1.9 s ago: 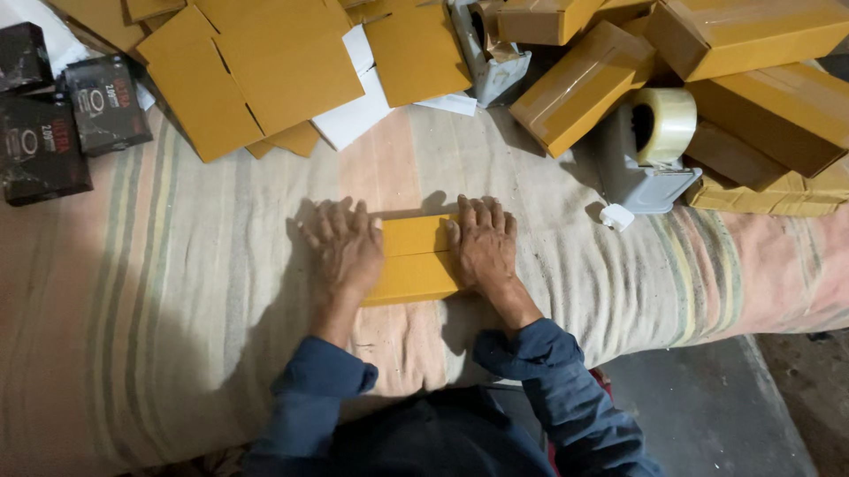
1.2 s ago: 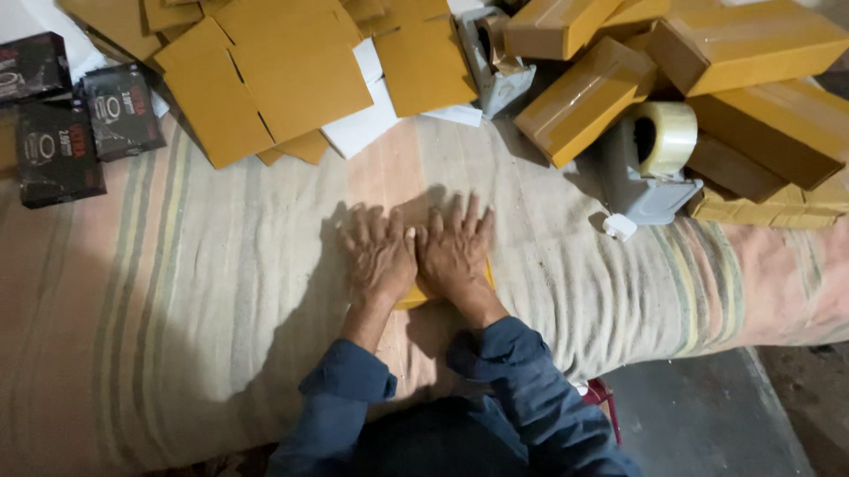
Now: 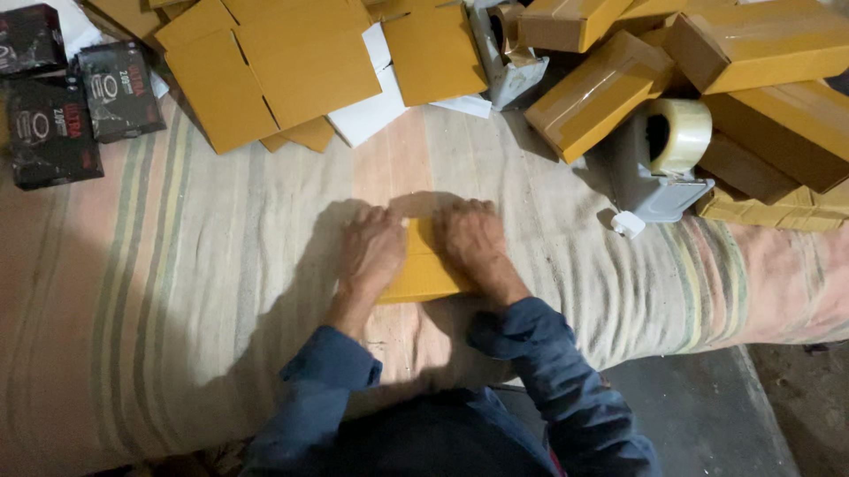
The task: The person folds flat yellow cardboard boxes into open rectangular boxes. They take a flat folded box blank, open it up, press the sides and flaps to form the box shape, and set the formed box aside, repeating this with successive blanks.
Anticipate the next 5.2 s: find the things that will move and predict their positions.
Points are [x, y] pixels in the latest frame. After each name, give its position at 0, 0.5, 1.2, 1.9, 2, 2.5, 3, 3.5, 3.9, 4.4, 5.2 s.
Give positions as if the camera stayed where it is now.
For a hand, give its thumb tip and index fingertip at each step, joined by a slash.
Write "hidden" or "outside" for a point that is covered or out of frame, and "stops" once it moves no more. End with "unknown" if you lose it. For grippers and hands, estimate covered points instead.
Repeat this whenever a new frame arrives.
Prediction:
left hand: [405, 222]/[401, 206] [411, 228]/[407, 216] [409, 274]/[402, 229] [406, 296]/[413, 240] [414, 304]/[418, 242] [412, 301]/[412, 244] [417, 249]/[386, 214] [412, 241]/[390, 219] [399, 241]/[386, 216] stops
right hand: [437, 220]/[447, 220] [420, 224]/[424, 221] [431, 258]/[443, 213] [439, 292]/[441, 237] [438, 283]/[434, 234] [439, 290]/[428, 240] [431, 251]/[456, 214] [442, 243]/[457, 219] [450, 239]/[451, 212] [435, 244]/[452, 218] [448, 244]/[451, 214]

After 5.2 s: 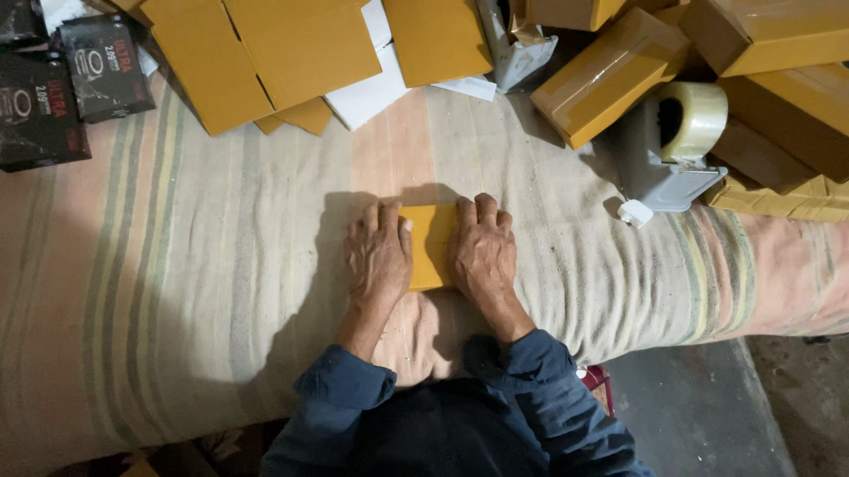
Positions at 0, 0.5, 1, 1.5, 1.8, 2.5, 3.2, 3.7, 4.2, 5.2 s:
yellow cardboard box: [428, 246] [428, 246] [429, 246] [435, 249] [434, 258] [355, 238] hidden hidden hidden hidden
yellow cardboard box: [263, 50] [263, 50] [263, 50] [263, 50] [263, 50] [263, 50] [263, 50] [313, 32] [335, 39] [453, 297]
left hand: [411, 226]/[395, 203] [411, 228]/[393, 203] [410, 227]/[394, 204] [423, 237]/[392, 205] [429, 249]/[365, 201] [353, 234]/[365, 214] [228, 112]/[160, 116] [332, 101]/[229, 32] [373, 90]/[342, 27] [377, 336]/[396, 314]
right hand: [458, 227]/[462, 197] [441, 230]/[463, 201] [459, 227]/[463, 198] [444, 228]/[499, 192] [459, 239]/[502, 204] [437, 225]/[447, 191] [430, 275]/[456, 237] [441, 270]/[457, 233] [458, 269]/[473, 233] [521, 303]/[559, 255]

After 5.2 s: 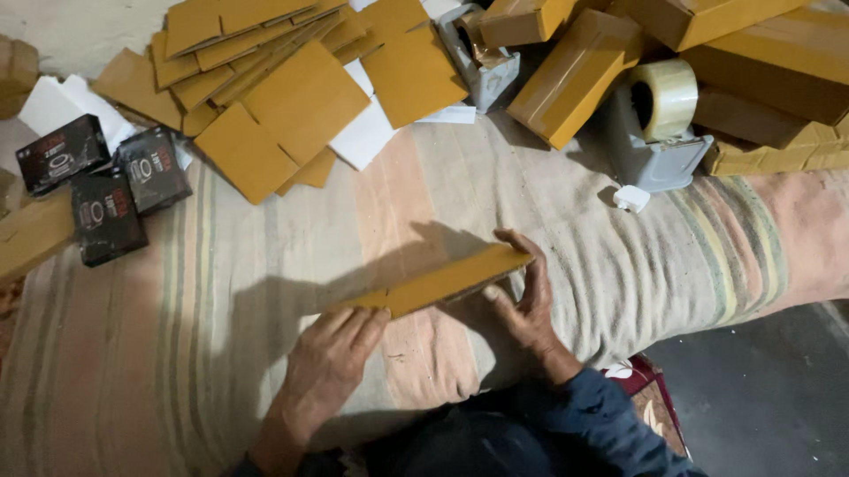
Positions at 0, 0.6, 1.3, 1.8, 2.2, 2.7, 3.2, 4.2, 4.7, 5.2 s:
yellow cardboard box: [427, 286] [416, 270] [400, 262] [400, 281] [396, 277] [401, 254] [393, 256] [384, 254] [388, 257] [394, 259]
left hand: [368, 329]/[381, 308] [298, 245]/[313, 232] [348, 278]/[330, 240] [356, 252]/[312, 223] [348, 257]/[334, 223] [334, 249]/[323, 218] [327, 245]/[344, 221] [362, 237]/[348, 206] [358, 229]/[344, 212] [373, 224]/[359, 213]
right hand: [487, 282]/[514, 235] [516, 236]/[506, 227] [434, 205]/[437, 188] [464, 237]/[428, 229] [437, 270]/[445, 218] [347, 274]/[351, 225] [430, 232]/[446, 191] [413, 222]/[422, 184] [414, 223]/[421, 189] [417, 221]/[426, 204]

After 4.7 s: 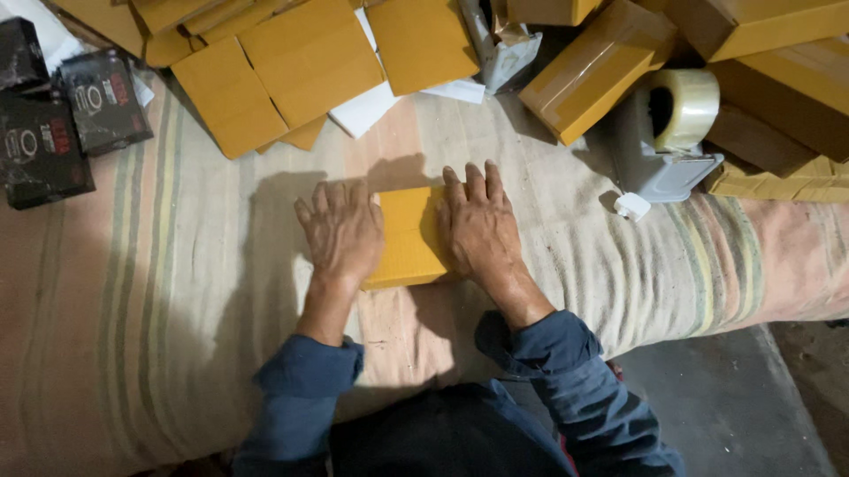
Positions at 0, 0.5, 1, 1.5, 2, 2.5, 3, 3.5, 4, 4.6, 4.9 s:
left hand: [378, 204]/[361, 184] [395, 201]/[379, 186] [400, 198]/[387, 193] [422, 209]/[413, 196] [391, 214]/[386, 201] [395, 214]/[390, 201] [397, 213]/[392, 188] [430, 289]/[404, 217] [414, 292]/[396, 218] [414, 281]/[391, 225] [414, 275]/[411, 224]
right hand: [441, 205]/[450, 170] [445, 203]/[454, 186] [452, 210]/[457, 192] [451, 213]/[456, 189] [415, 219]/[414, 195] [402, 207]/[409, 198] [405, 224]/[408, 181] [435, 254]/[437, 200] [447, 266]/[435, 211] [459, 268]/[450, 215] [434, 277]/[432, 224]

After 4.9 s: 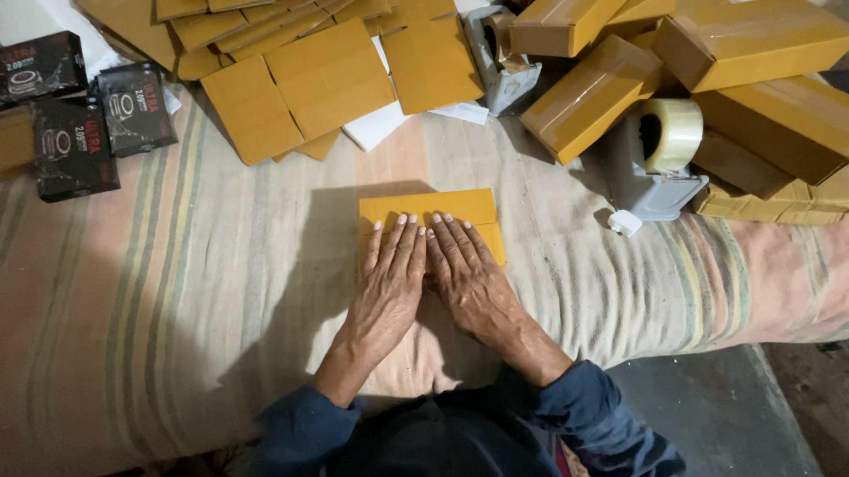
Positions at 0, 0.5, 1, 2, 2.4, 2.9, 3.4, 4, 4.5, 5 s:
yellow cardboard box: [430, 236] [428, 236] [423, 238] [424, 234] [424, 253] [417, 251] [422, 248] [424, 253] [417, 256] [427, 257]
left hand: [419, 275]/[419, 227] [420, 263]/[399, 223] [378, 224]/[366, 210] [369, 259]/[368, 225] [403, 319]/[365, 271] [408, 305]/[373, 255] [401, 287]/[366, 214] [398, 288]/[390, 256] [383, 251]/[349, 214] [305, 259]/[323, 212]
right hand: [438, 277]/[437, 227] [439, 272]/[444, 227] [466, 225]/[483, 200] [477, 264]/[484, 205] [480, 302]/[487, 259] [445, 259]/[432, 210] [480, 231]/[468, 204] [472, 227]/[452, 219] [439, 232]/[460, 199] [335, 274]/[346, 220]

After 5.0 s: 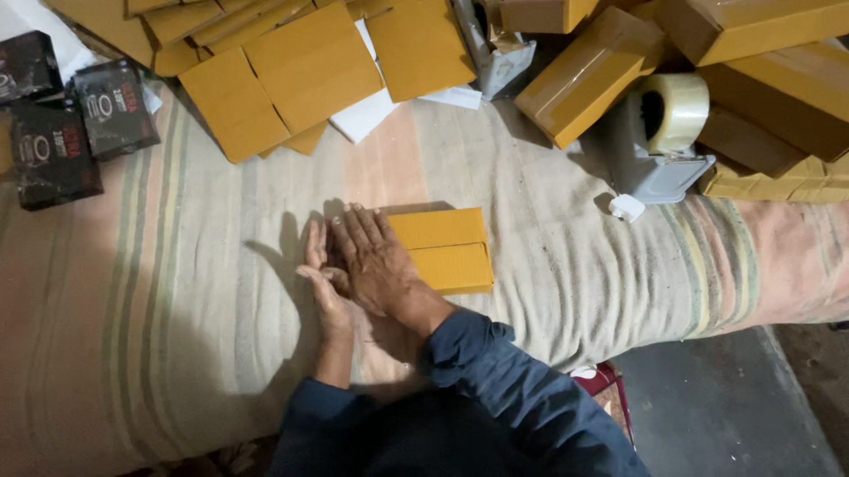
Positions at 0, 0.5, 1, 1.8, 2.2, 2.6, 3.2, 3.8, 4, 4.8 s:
left hand: [296, 261]/[313, 211] [362, 262]/[351, 217] [337, 272]/[338, 219] [409, 212]/[399, 213] [423, 211]/[418, 214] [400, 221]/[389, 214] [408, 309]/[397, 236] [415, 310]/[409, 236] [397, 306]/[379, 237] [385, 234]/[351, 199]
right hand: [330, 273]/[339, 218] [442, 238]/[469, 195] [345, 263]/[346, 215] [424, 219]/[437, 221] [425, 218]/[433, 212] [439, 214]/[451, 214] [425, 308]/[426, 226] [423, 301]/[433, 229] [445, 299]/[462, 222] [454, 237]/[475, 197]

